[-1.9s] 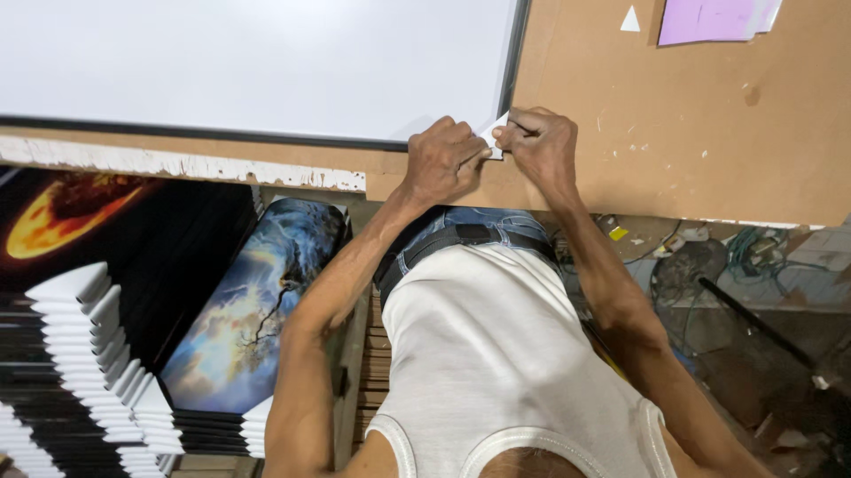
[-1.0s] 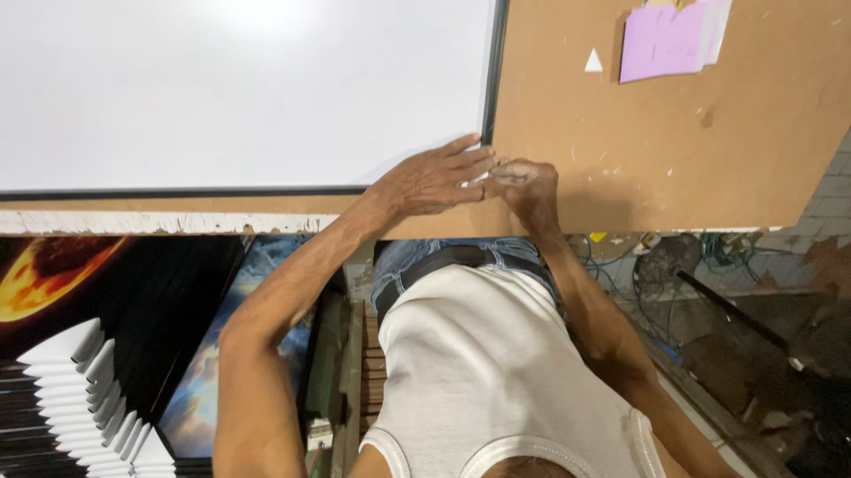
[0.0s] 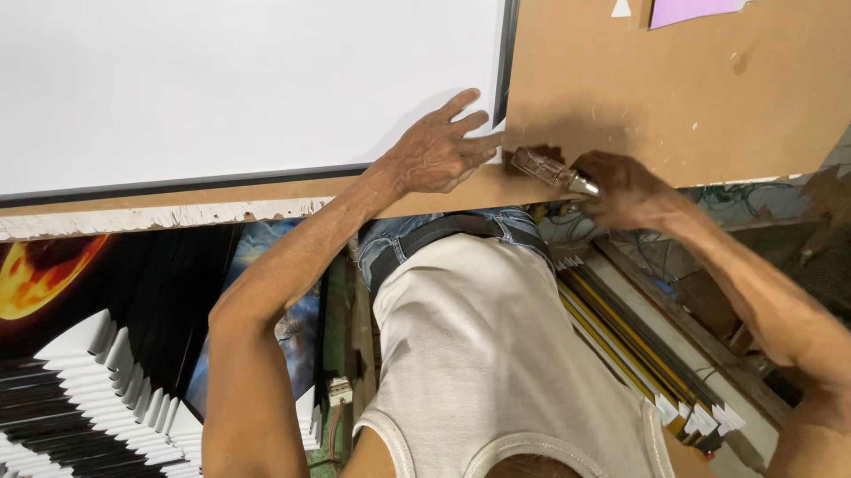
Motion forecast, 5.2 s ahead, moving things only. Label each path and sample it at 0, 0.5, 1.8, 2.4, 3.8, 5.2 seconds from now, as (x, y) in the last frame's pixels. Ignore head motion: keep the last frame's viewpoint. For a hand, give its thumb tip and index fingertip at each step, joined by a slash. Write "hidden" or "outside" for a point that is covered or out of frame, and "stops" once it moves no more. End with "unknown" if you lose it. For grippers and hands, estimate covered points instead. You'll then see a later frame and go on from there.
black-framed floral picture with white back: (239, 82) (239, 82) (159, 62) (222, 36) (254, 137) (242, 331)
white folded corner protector: (495, 143) (502, 148) (492, 130) (506, 114) (420, 76) (161, 431)
metal and yellow staple gun: (556, 174) (541, 185) (613, 129) stops
left hand: (476, 162)/(487, 152) (483, 160)/(493, 156) (473, 143)/(469, 120) (484, 134)/(455, 121) (338, 249)/(355, 229) (377, 343)/(379, 335)
right hand: (587, 201)/(574, 167) (558, 218)/(550, 179) (603, 75)/(632, 21) (509, 4)/outside (278, 71)/outside (246, 429)/(219, 403)

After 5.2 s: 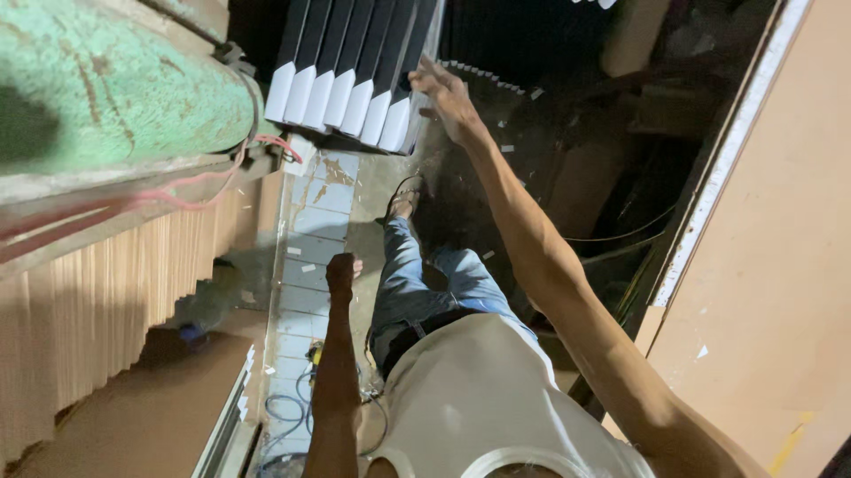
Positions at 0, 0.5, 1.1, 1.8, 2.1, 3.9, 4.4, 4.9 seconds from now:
left hand: (359, 234)/(359, 235) (495, 194)/(490, 191) (725, 185)/(728, 175) (746, 147)/(754, 133) (745, 150)/(753, 136) outside outside outside
right hand: (395, 65)/(409, 30) (598, 259)/(626, 226) (741, 282)/(759, 273) unknown

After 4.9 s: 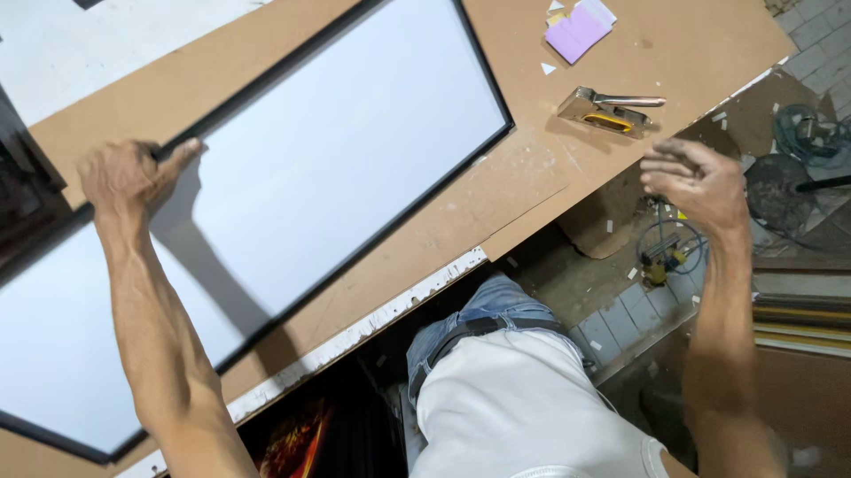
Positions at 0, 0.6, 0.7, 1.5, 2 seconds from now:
long black-framed picture with white back: (253, 223) (309, 247) (316, 243) (305, 238) (305, 238)
pink notched corner card: (577, 32) (568, 37) (562, 39) (496, 73) (451, 36)
left hand: (207, 143)/(151, 181) (306, 168)/(284, 167) (323, 147)/(307, 143) (481, 123)/(481, 116) (433, 40)/(422, 47)
right hand: (648, 171)/(655, 139) (551, 74)/(572, 49) (541, 78)/(564, 57) (503, 122)/(498, 94) (466, 33)/(468, 21)

